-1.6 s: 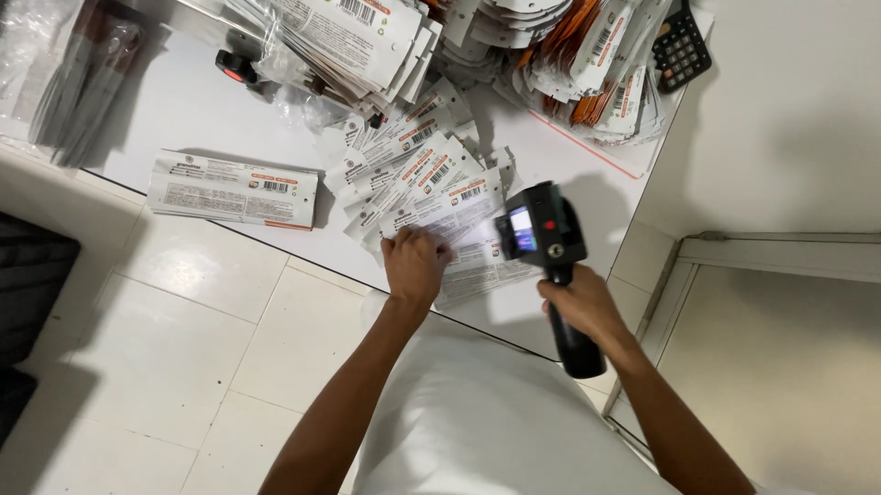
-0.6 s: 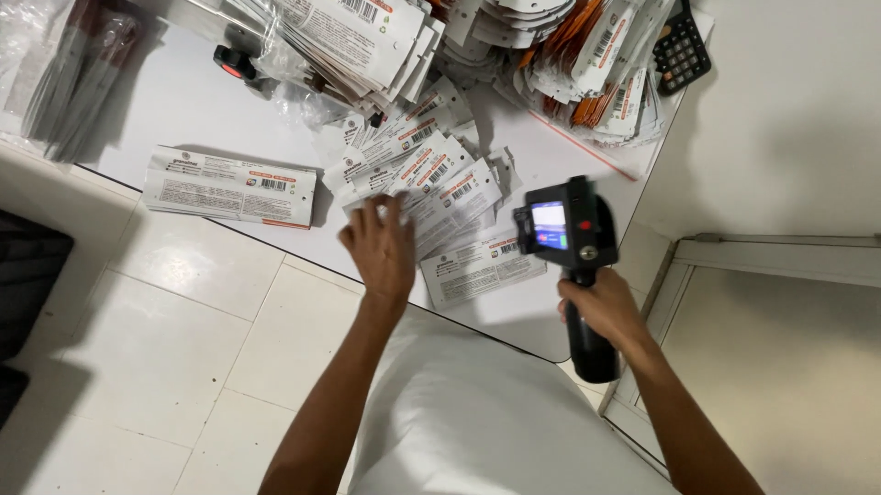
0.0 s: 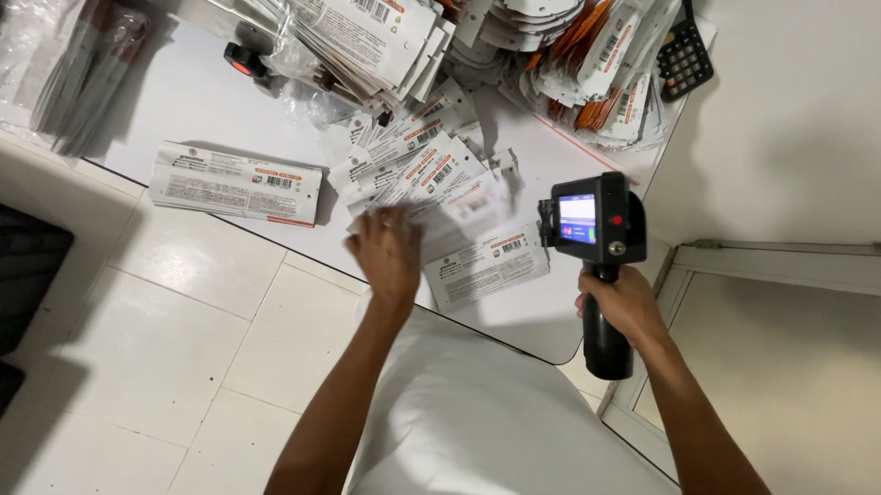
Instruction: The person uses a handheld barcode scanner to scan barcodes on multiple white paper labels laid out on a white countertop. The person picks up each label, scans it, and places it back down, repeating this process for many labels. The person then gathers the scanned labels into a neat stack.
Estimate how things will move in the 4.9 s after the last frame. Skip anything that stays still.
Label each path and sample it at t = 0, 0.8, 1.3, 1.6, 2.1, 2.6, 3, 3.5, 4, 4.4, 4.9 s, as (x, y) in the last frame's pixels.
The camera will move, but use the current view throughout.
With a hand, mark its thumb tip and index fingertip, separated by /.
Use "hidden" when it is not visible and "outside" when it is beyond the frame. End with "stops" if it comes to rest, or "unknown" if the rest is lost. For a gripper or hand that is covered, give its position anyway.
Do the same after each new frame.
black handheld scanner: (602, 247) (576, 253) (583, 246) (604, 252) (606, 263) (537, 270) (584, 260) (582, 256) (541, 273) (548, 266) (541, 270)
white barcode label: (486, 267) (443, 224) (438, 224) hidden hidden hidden hidden hidden hidden hidden hidden
white barcode label: hidden hidden (485, 263) (488, 266) (495, 268) (477, 273) (437, 204) (429, 215) (429, 215) (429, 215) hidden
white barcode label: hidden hidden hidden hidden hidden hidden (492, 274) (486, 267) (477, 275) (479, 274) (423, 215)
left hand: (418, 231)/(407, 213) (412, 223)/(400, 198) (444, 256)/(441, 254) (410, 195)/(401, 189) (494, 284)/(496, 242) (460, 269)/(450, 264) (411, 232)/(396, 203) (450, 264)/(446, 263) (457, 272)/(447, 266) (454, 269)/(449, 268) (455, 271)/(444, 255)
right hand: (574, 281)/(578, 299) (548, 283)/(559, 310) (563, 278)/(570, 297) (577, 286)/(580, 299) (578, 298)/(581, 319) (519, 303)/(532, 317) (559, 291)/(567, 312) (562, 287)/(571, 312) (522, 299)/(538, 326) (531, 300)/(546, 321) (524, 301)/(539, 326)

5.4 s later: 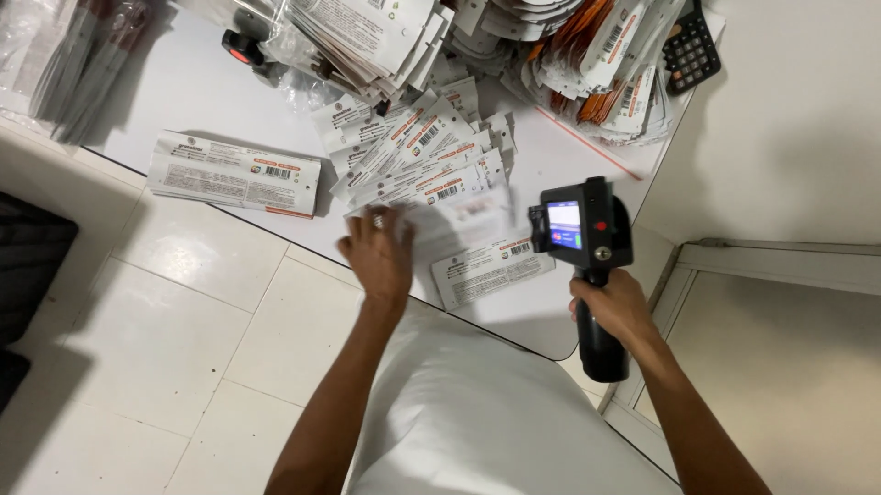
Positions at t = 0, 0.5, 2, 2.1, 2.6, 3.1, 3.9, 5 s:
black handheld scanner: (591, 253) (573, 250) (602, 256) (605, 255) (527, 265) (603, 253) (548, 260) (525, 264)
white barcode label: (449, 226) (412, 220) hidden hidden hidden hidden hidden hidden
white barcode label: hidden hidden (493, 265) (492, 261) (474, 272) (426, 206) hidden hidden
left hand: (410, 231)/(401, 217) (446, 261)/(444, 260) (449, 262)/(447, 259) (445, 257)/(444, 254) (455, 264)/(447, 251) (449, 262)/(447, 258) (450, 258)/(444, 245) (453, 265)/(445, 254)
right hand: (563, 285)/(571, 309) (555, 284)/(566, 302) (574, 290)/(578, 313) (576, 289)/(580, 311) (510, 296)/(524, 314) (574, 284)/(583, 297) (526, 294)/(535, 312) (512, 297)/(526, 314)

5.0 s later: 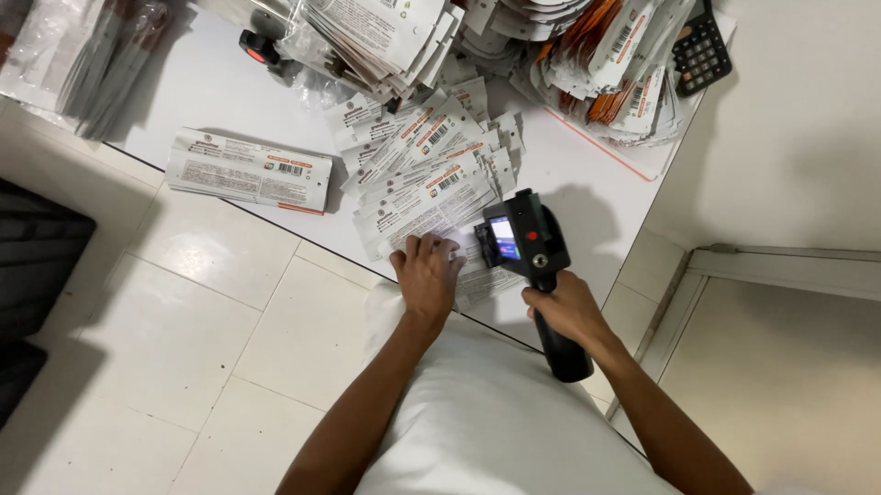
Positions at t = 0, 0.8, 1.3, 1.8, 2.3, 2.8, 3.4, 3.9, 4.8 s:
black handheld scanner: (531, 261) (532, 258) (588, 251) (574, 243) (553, 260) (602, 241) (574, 244) (613, 253) (573, 254)
white barcode label: hidden (480, 269) (438, 209) (437, 214) hidden hidden hidden hidden hidden
white barcode label: hidden hidden (497, 270) (497, 266) (491, 270) (458, 225) hidden hidden hidden
white barcode label: hidden hidden hidden hidden hidden (500, 267) (498, 263) (469, 232) hidden
white barcode label: hidden hidden hidden hidden hidden hidden hidden (504, 270) (456, 231)
left hand: (460, 263)/(452, 252) (461, 258)/(455, 254) (420, 239)/(396, 209) (468, 273)/(464, 265) (470, 276)/(461, 260) (423, 248)/(403, 221) (471, 273)/(465, 262) (432, 245)/(426, 241) (445, 255)/(429, 233)
right hand: (517, 294)/(531, 311) (520, 292)/(530, 305) (563, 289)/(575, 312) (559, 277)/(572, 291) (536, 293)/(550, 310) (578, 270)/(584, 288) (561, 279)/(573, 293) (591, 283)/(597, 301) (557, 284)/(571, 301)

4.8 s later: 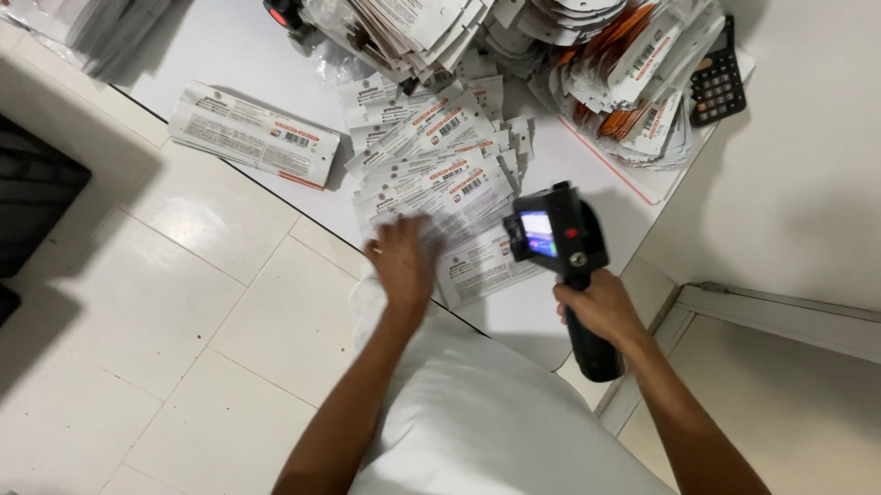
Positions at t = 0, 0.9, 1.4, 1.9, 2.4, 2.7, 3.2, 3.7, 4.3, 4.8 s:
black handheld scanner: (567, 258) (540, 264) (599, 248) (536, 265) (630, 261) (631, 281) (629, 289) (629, 295) (587, 287) (586, 280)
fanned pile of white labels: (436, 164) (436, 164) (436, 164) (436, 164) (432, 155) (440, 144) stops
white barcode label: hidden hidden (499, 259) (485, 264) (442, 190) hidden hidden hidden hidden hidden
white barcode label: hidden hidden hidden hidden (502, 265) (507, 265) (507, 265) (500, 273) (462, 186) (462, 186)
left hand: (439, 245)/(427, 221) (468, 268)/(460, 255) (463, 266)/(461, 262) (470, 273)/(462, 255) (484, 290)/(470, 233) (482, 289)/(474, 215) (565, 360)/(589, 292) (473, 269)/(461, 244) (465, 239)/(459, 221) (460, 255)/(455, 253)
right hand: (548, 286)/(559, 305) (528, 295)/(539, 315) (578, 276)/(579, 297) (528, 295)/(543, 310) (602, 291)/(602, 312) (600, 311)/(596, 328) (601, 322)/(592, 325) (595, 323)/(590, 325) (548, 312)/(549, 339) (557, 304)/(560, 324)

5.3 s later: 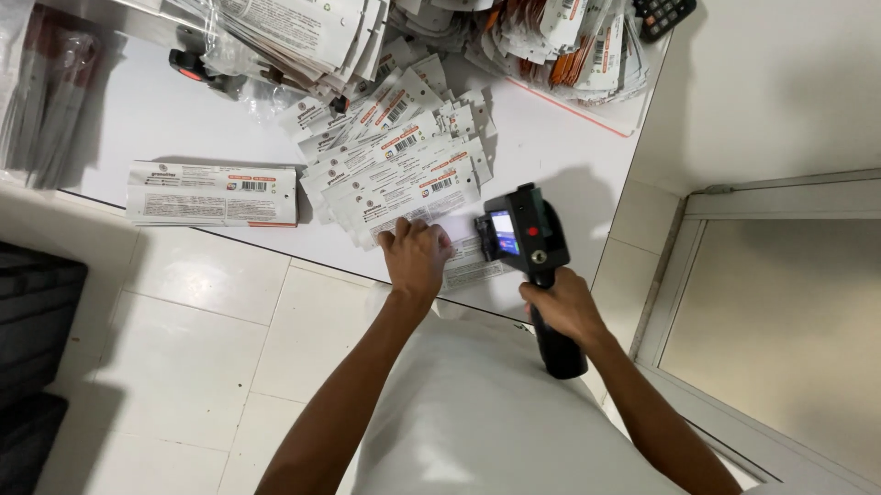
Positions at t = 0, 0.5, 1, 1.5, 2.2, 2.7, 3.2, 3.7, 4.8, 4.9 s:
black handheld scanner: (534, 256) (556, 253) (585, 240) (530, 247) (518, 251) (592, 234) (540, 244) (551, 242) (517, 249) (526, 244)
white barcode label: (471, 256) (426, 192) hidden hidden hidden hidden hidden hidden hidden hidden
white barcode label: hidden hidden hidden hidden (464, 254) (448, 218) hidden hidden hidden hidden
white barcode label: hidden hidden hidden hidden hidden (480, 257) (470, 254) (413, 206) hidden hidden
left hand: (446, 254)/(441, 249) (438, 237)/(411, 217) (439, 247)/(433, 246) (446, 256)/(439, 253) (448, 259)/(437, 246) (412, 236)/(407, 226) (442, 260)/(437, 258) (432, 247)/(412, 234) (447, 265)/(434, 256) (444, 265)/(436, 259)
right hand: (514, 290)/(525, 308) (531, 292)/(538, 311) (561, 272)/(566, 293) (515, 282)/(528, 302) (505, 287)/(518, 306) (565, 268)/(570, 288) (527, 279)/(539, 296) (531, 278)/(543, 299) (507, 286)/(524, 300) (513, 279)/(530, 297)

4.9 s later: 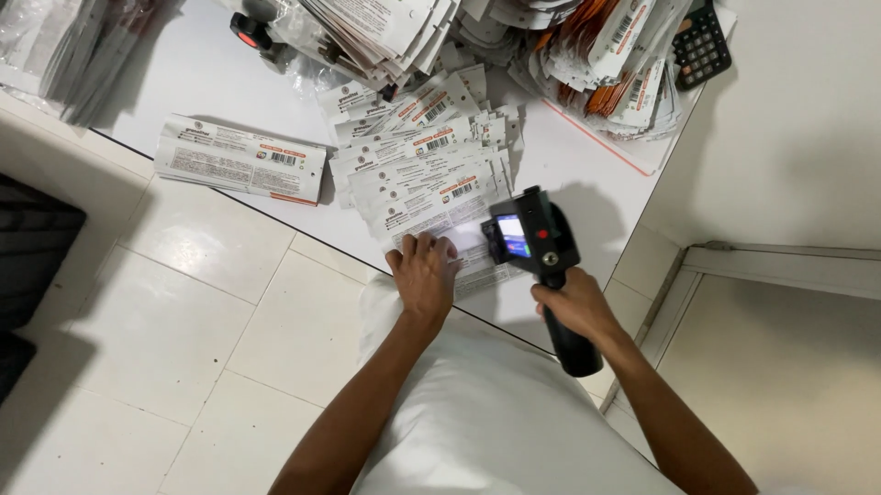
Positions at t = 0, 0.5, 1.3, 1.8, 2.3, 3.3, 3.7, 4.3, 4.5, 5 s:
black handheld scanner: (542, 257) (551, 256) (608, 250) (551, 262) (601, 257) (604, 256) (552, 256) (593, 219) (593, 200) (595, 196)
fanned pile of white labels: (424, 158) (424, 158) (424, 158) (424, 158) (424, 158) (424, 158) (424, 158) (424, 158) (426, 148) (454, 177)
white barcode label: hidden hidden (495, 262) (441, 196) hidden hidden hidden hidden hidden hidden
white barcode label: hidden hidden hidden hidden (495, 255) (478, 221) (458, 206) hidden hidden hidden
white barcode label: hidden hidden hidden hidden hidden (491, 252) (482, 250) (491, 236) (469, 201) (473, 214)
left hand: (454, 267)/(448, 260) (457, 260)/(446, 241) (456, 252)/(455, 253) (456, 260)/(448, 246) (453, 258)/(448, 253) (432, 228)/(431, 227) (456, 261)/(454, 241) (454, 250)/(450, 242) (434, 220)/(416, 187) (483, 134)/(423, 88)
right hand: (525, 289)/(537, 310) (532, 290)/(541, 308) (582, 286)/(580, 282) (527, 295)/(536, 317) (567, 286)/(571, 300) (578, 290)/(573, 292) (531, 288)/(532, 303) (561, 244)/(563, 239) (560, 217)/(567, 217) (475, 256)/(515, 233)

